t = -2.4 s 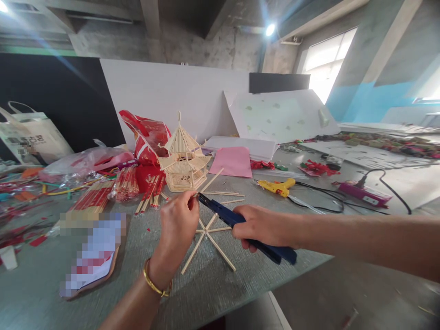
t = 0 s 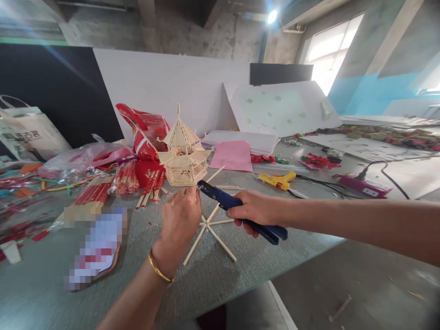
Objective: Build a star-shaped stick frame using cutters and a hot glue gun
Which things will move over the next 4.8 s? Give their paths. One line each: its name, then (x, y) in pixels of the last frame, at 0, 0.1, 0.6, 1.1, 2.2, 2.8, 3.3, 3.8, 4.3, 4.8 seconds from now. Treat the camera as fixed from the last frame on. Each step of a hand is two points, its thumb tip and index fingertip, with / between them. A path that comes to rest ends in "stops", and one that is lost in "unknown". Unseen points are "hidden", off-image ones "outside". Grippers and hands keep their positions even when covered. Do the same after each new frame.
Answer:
blue cutters: (236, 207) (235, 206) (236, 201) (251, 193) (220, 171) (227, 173) stops
short wooden stick: hidden hidden hidden hidden hidden hidden hidden (231, 198) (231, 215) (230, 217)
wooden stick offcut: (215, 174) (215, 175) (216, 175) (213, 193) stops
left hand: (194, 193)/(194, 199) (194, 194)/(194, 199) (195, 194)/(198, 197) (195, 177)/(196, 186) (216, 188)/(214, 190) (215, 192)/(214, 194) (217, 192)/(215, 193) (230, 203)/(232, 206) (225, 212)/(228, 218) (223, 215)/(226, 222)
right hand: (229, 217)/(237, 220) (226, 216)/(235, 219) (223, 213)/(243, 214) (241, 196)/(258, 206) (222, 174)/(226, 170) (232, 187)/(235, 186) (234, 187)/(235, 186) (235, 201)/(237, 207) (238, 212)/(240, 217) (240, 214)/(240, 220)

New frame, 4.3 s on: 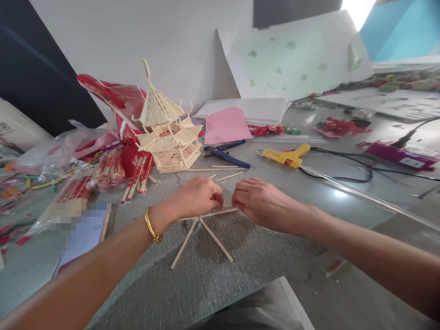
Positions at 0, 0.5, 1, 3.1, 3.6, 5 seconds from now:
yellow hot glue gun: (286, 157) (286, 157) (286, 157) hidden (252, 196) (234, 203)
short wooden stick: (227, 207) (226, 208) (225, 209) (190, 200) (187, 201) (182, 201)
left hand: (219, 204)/(223, 210) (217, 208)/(221, 215) (216, 209)/(220, 216) (183, 211)/(182, 213) (180, 212)/(182, 215) (175, 212)/(177, 214)

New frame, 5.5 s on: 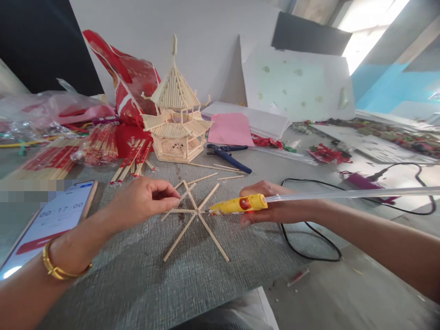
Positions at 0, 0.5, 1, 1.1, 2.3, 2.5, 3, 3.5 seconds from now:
yellow hot glue gun: (242, 204) (247, 204) (252, 205) (252, 205) (270, 206) (270, 205) (275, 206) (282, 208)
right hand: (242, 225)/(252, 215) (246, 225)/(258, 215) (251, 226)/(261, 216) (251, 227)/(262, 216) (267, 226)/(275, 219) (267, 225)/(276, 218) (272, 227)/(278, 220) (280, 227)/(281, 221)

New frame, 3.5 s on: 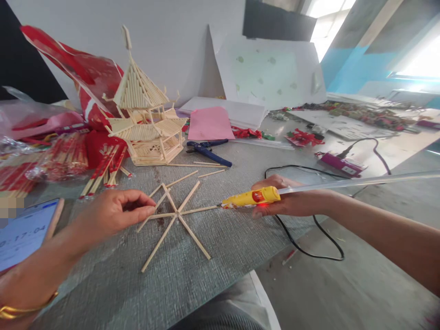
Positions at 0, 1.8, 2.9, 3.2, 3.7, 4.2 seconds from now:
yellow hot glue gun: (254, 197) (249, 155) stops
short wooden stick: (162, 199) (208, 200) (210, 202) stops
left hand: (153, 210)/(152, 212) (198, 199)/(201, 205) (200, 204)/(203, 209) stops
right hand: (255, 216)/(258, 210) (255, 153)/(248, 149) (226, 200)/(219, 202) (227, 201)/(220, 204) (227, 204)/(221, 207) (225, 205)/(223, 208)

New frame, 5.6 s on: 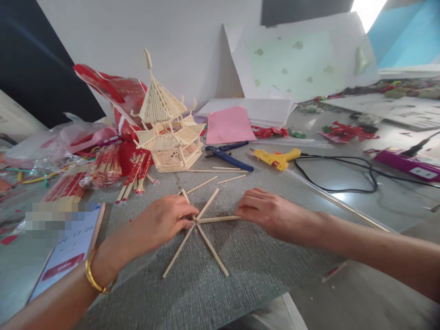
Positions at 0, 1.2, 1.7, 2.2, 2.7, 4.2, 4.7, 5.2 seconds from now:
left hand: (193, 222)/(200, 220) (193, 222)/(205, 221) (192, 221)/(205, 222) (192, 223)/(204, 221) (191, 223)/(204, 223) (185, 240)/(182, 249) (165, 219)/(169, 215) (167, 220)/(169, 225)
right hand: (249, 213)/(242, 221) (246, 216)/(239, 222) (245, 219)/(240, 224) (246, 225)/(242, 227) (244, 224)/(234, 219) (244, 223)/(243, 228) (238, 216)/(238, 220) (238, 211)/(239, 217)

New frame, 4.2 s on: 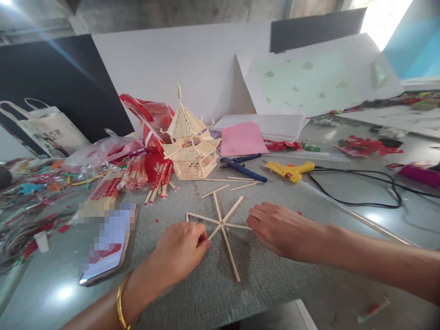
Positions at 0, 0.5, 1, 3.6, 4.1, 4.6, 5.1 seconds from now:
short wooden stick: (238, 226) (236, 221) (235, 221) (238, 220) (238, 219) (236, 217) (232, 221)
thin short wooden stick: (243, 186) (243, 186) (243, 186) (243, 186) (243, 186) (229, 187) (234, 215)
left hand: (205, 240)/(202, 248) (188, 219)/(191, 216) (189, 221)/(190, 226) (187, 220)/(191, 221) (185, 222)/(187, 223) (184, 213)/(184, 214) (187, 219)/(188, 219)
right hand: (258, 229)/(257, 233) (252, 221)/(253, 226) (252, 217)/(253, 223) (247, 241)/(245, 239) (253, 187)/(254, 192) (243, 190)/(242, 193) (242, 213)/(242, 218)

